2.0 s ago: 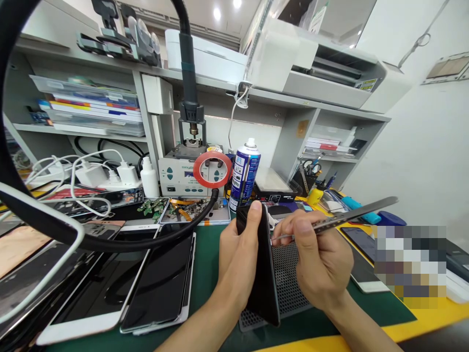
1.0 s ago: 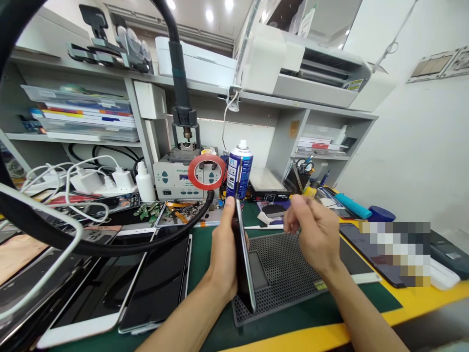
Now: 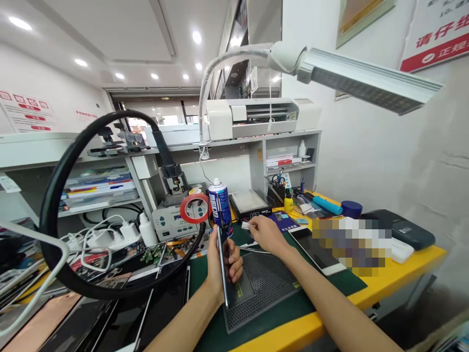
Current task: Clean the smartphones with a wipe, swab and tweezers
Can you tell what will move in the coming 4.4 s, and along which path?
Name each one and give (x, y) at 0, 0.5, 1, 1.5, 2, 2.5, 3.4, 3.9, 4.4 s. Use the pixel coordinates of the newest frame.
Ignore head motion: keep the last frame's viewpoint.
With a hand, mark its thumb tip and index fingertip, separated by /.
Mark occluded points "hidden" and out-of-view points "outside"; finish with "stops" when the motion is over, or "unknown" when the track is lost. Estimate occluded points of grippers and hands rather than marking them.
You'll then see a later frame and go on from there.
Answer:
black smartphone with silver edge: (222, 266) (231, 272) (229, 272) (227, 272) (230, 274) (228, 277) (226, 276) (231, 279) (234, 280)
small white wipe: (245, 226) (223, 229) (216, 256) (216, 279) (225, 231) (221, 234) (219, 263) (221, 247) (223, 237)
left hand: (218, 226)/(232, 248) (225, 229)/(238, 251) (220, 233)/(236, 255) (219, 229)/(229, 252) (222, 230)/(237, 255) (221, 230)/(238, 257) (216, 232)/(231, 254) (220, 235)/(236, 263) (225, 236)/(238, 250)
right hand: (250, 225)/(248, 228) (227, 231)/(221, 227) (219, 256)/(214, 257) (218, 286)/(212, 285) (229, 232)/(228, 231) (226, 235)/(222, 230) (221, 269)/(216, 230) (222, 251)/(221, 237) (224, 239)/(224, 238)

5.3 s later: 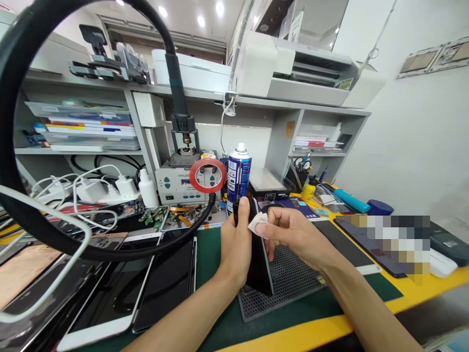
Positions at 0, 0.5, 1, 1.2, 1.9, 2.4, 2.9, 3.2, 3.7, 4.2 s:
black smartphone with silver edge: (259, 252) (249, 245) (239, 239) (240, 239) (254, 242) (266, 244) (275, 230) (289, 219) (268, 219) (260, 233)
small white wipe: (258, 223) (252, 251) (255, 287) (258, 279) (263, 256) (283, 222) (295, 205) (320, 196) (289, 195) (283, 198)
right hand: (260, 229)/(272, 234) (254, 264)/(267, 268) (260, 318)/(286, 295) (261, 307)/(289, 287) (261, 269)/(251, 262) (279, 228)/(273, 235) (296, 214)/(286, 218) (323, 193)/(309, 200) (286, 192)/(281, 198) (281, 204)/(285, 200)

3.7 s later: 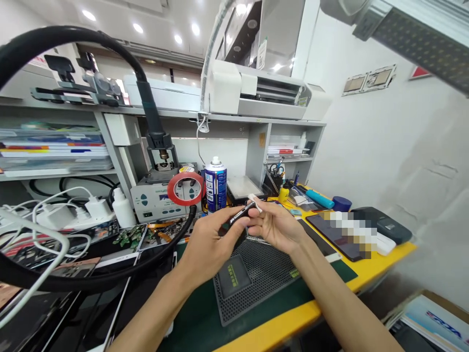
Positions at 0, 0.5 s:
black smartphone with silver edge: (237, 225) (230, 239)
left hand: (247, 222)/(252, 209) (237, 218)/(238, 220)
right hand: (253, 199)/(249, 205) (255, 209)/(259, 205)

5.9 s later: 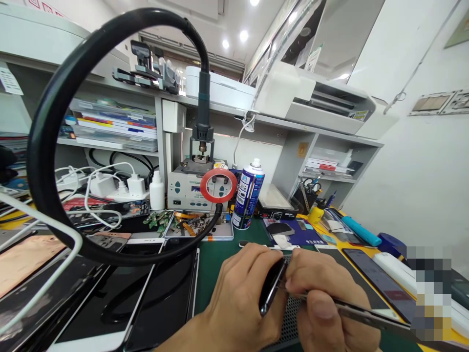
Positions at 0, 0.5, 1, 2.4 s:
metal tweezers: hidden (354, 311) (355, 309) (353, 297)

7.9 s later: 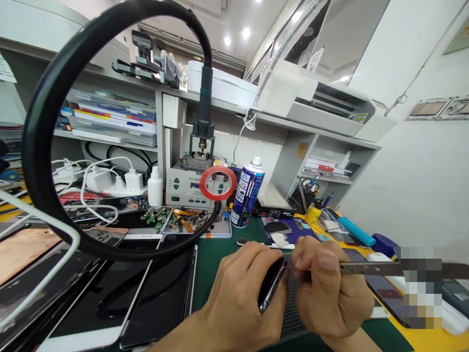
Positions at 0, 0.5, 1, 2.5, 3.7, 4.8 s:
black smartphone with silver edge: (272, 284) (272, 285) (274, 291) (272, 296) stops
metal tweezers: hidden hidden (379, 284) (373, 321) (373, 314) (375, 319)
left hand: (279, 280)/(288, 263) (280, 280)/(289, 263) (286, 290)/(297, 270) (288, 304)/(287, 308) (290, 305)/(286, 307) (292, 305)/(283, 306)

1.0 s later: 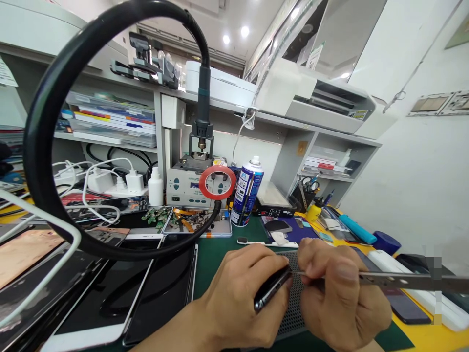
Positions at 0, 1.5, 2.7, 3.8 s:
metal tweezers: (374, 280) (367, 316) (367, 309) (368, 313)
left hand: (284, 287)/(295, 268) (286, 301)/(285, 305) (288, 302)/(284, 303) (290, 301)/(281, 302)
right hand: (339, 262)/(318, 281) (327, 293)/(303, 313) (322, 290)/(303, 315) (329, 295)/(305, 315)

